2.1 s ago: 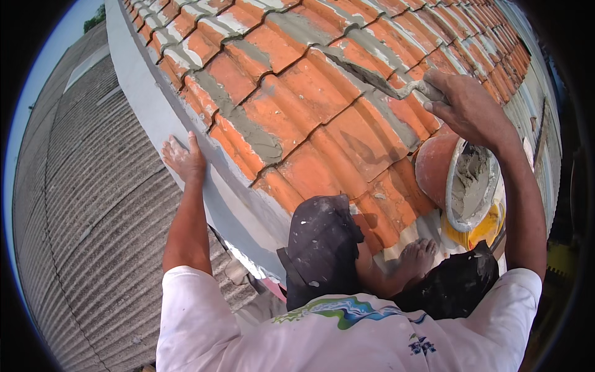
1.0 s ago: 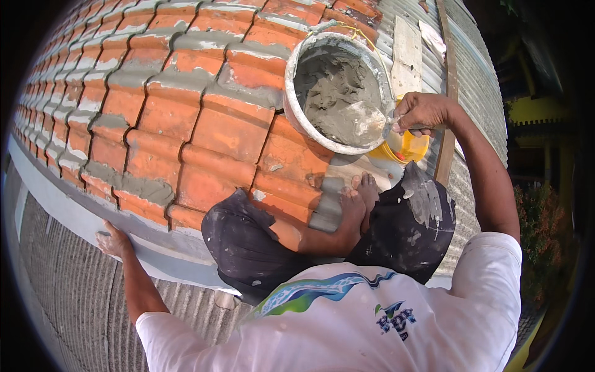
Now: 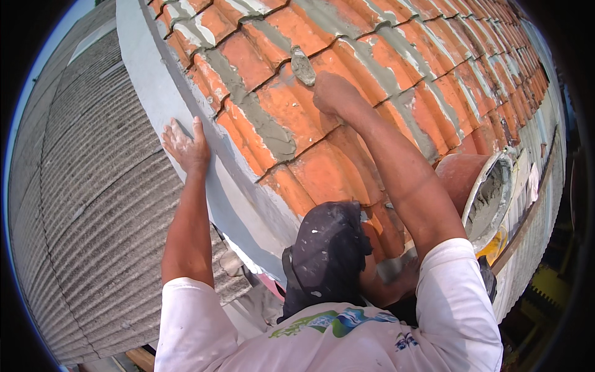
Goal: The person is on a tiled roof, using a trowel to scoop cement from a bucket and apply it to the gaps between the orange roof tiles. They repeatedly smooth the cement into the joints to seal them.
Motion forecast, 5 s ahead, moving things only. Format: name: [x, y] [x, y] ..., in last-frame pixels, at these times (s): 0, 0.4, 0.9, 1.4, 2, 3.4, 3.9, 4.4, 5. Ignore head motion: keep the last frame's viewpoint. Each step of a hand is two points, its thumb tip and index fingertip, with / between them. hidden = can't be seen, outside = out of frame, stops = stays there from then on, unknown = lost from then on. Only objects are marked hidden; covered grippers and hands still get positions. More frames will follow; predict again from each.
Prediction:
metal trowel with wooden handle: [306, 74] [298, 71] [296, 50] [324, 68] [292, 51] [307, 65] [498, 157] [490, 219] [479, 227]
right hand: [323, 95]/[322, 93] [320, 83]/[326, 84] [324, 58]/[325, 55] [338, 69]/[344, 79] [298, 52]/[302, 59] [328, 71]/[335, 70] [519, 179]/[525, 151] [502, 226]/[505, 224] [483, 245]/[485, 253]

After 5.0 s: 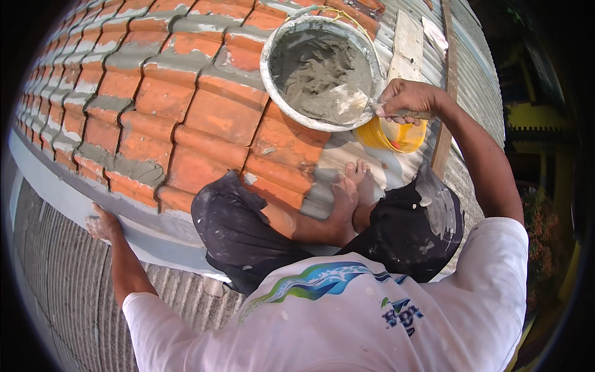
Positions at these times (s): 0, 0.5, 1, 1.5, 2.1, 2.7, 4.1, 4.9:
metal trowel with wooden handle: [361, 103] [336, 63] [150, 112] [152, 115] [140, 118] [155, 123] [330, 98] [329, 100]
left hand: [93, 203]/[85, 219] [97, 202]/[88, 217] [99, 201]/[90, 216] [100, 201]/[89, 215] [100, 200]/[88, 214] [99, 202]/[88, 213] [326, 118]/[294, 85] [325, 118]/[300, 88]
right hand: [380, 116]/[394, 121] [381, 96]/[367, 91] [171, 114]/[176, 109] [171, 104]/[177, 100] [153, 116]/[158, 109] [173, 116]/[177, 108] [356, 102]/[364, 101] [354, 108]/[361, 110]

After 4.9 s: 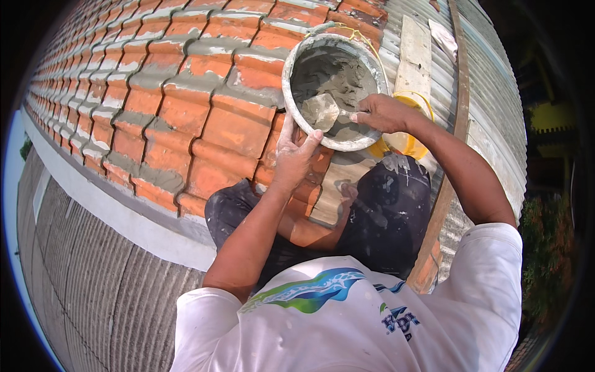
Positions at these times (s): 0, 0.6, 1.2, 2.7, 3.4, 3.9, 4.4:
metal trowel with wooden handle: [330, 113] [335, 72] [197, 133] [190, 134] [373, 90] [335, 99] [351, 103]
left hand: [320, 131]/[300, 103] [200, 171]/[176, 166] [155, 209]/[137, 213] [156, 209]/[136, 211] [217, 168]/[197, 150] [313, 128]/[300, 110] [316, 130]/[293, 105]
right hand: [353, 119]/[364, 121] [367, 104]/[355, 101] [218, 135]/[219, 127] [209, 128]/[210, 124] [405, 84]/[412, 78] [357, 94]/[358, 92] [374, 114]/[385, 122]

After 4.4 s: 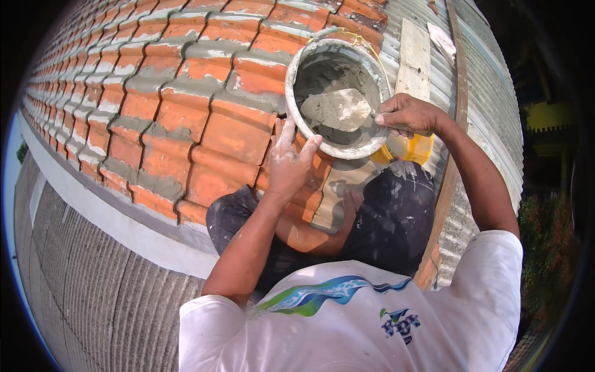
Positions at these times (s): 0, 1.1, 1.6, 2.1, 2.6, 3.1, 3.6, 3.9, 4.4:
metal trowel with wooden handle: [353, 111] [208, 151] [196, 146] [189, 139] [178, 141] [188, 136] [203, 136] [212, 150] [287, 94]
left hand: [319, 138]/[295, 112] [168, 217]/[147, 217] stops
right hand: [377, 121]/[387, 130] [229, 156]/[231, 149] [219, 147]/[220, 139] [208, 142]/[209, 135] [200, 139]/[200, 136] [206, 131]/[205, 128] [224, 138]/[222, 129] [234, 144]/[236, 137] [335, 89]/[323, 60]

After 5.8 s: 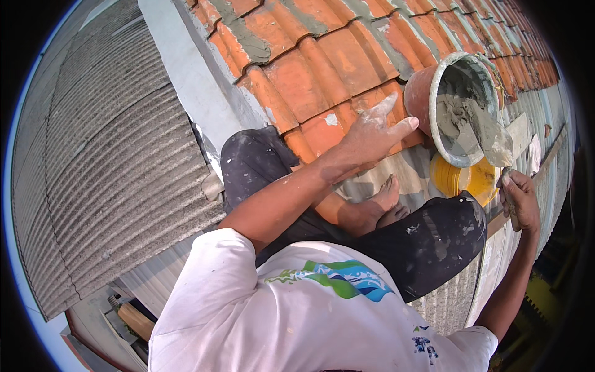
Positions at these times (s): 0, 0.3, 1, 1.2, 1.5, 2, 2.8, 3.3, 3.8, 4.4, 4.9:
metal trowel with wooden handle: [497, 149] [436, 98] [285, 90] [277, 91] [281, 98] [318, 82] [463, 130] [452, 136] [492, 135] [296, 112] [299, 123]
left hand: [401, 120]/[379, 92] [217, 85]/[195, 81] [222, 88]/[199, 84] [222, 88]/[200, 84] [222, 87]/[200, 83] [219, 90]/[197, 86] [438, 132]/[430, 99] [434, 134]/[426, 101] [374, 114]/[368, 90] [226, 88]/[209, 78] [227, 88]/[210, 77]
right hand: [503, 175]/[499, 184] [455, 153]/[449, 142] [301, 107]/[312, 101] [292, 110]/[300, 106] [301, 109]/[309, 101] [361, 98]/[368, 85] [489, 139]/[487, 136] [467, 155]/[476, 162] [497, 169]/[493, 173] [316, 129]/[324, 123] [321, 137]/[326, 127]

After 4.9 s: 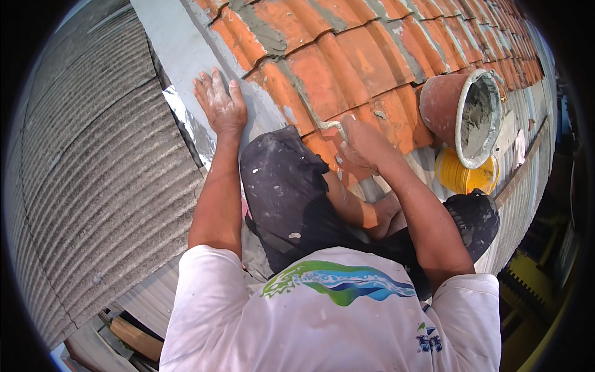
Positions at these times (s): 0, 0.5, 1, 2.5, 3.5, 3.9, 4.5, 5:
metal trowel with wooden handle: [320, 124] [309, 93] [330, 110] [460, 129] [341, 92] [288, 87] [297, 85] [319, 87]
right hand: [344, 140]/[349, 129] [328, 116]/[334, 108] [369, 126]/[373, 112] [479, 145]/[479, 141] [371, 116]/[375, 112] [297, 113]/[305, 106] [308, 104]/[315, 99] [330, 98]/[333, 98]

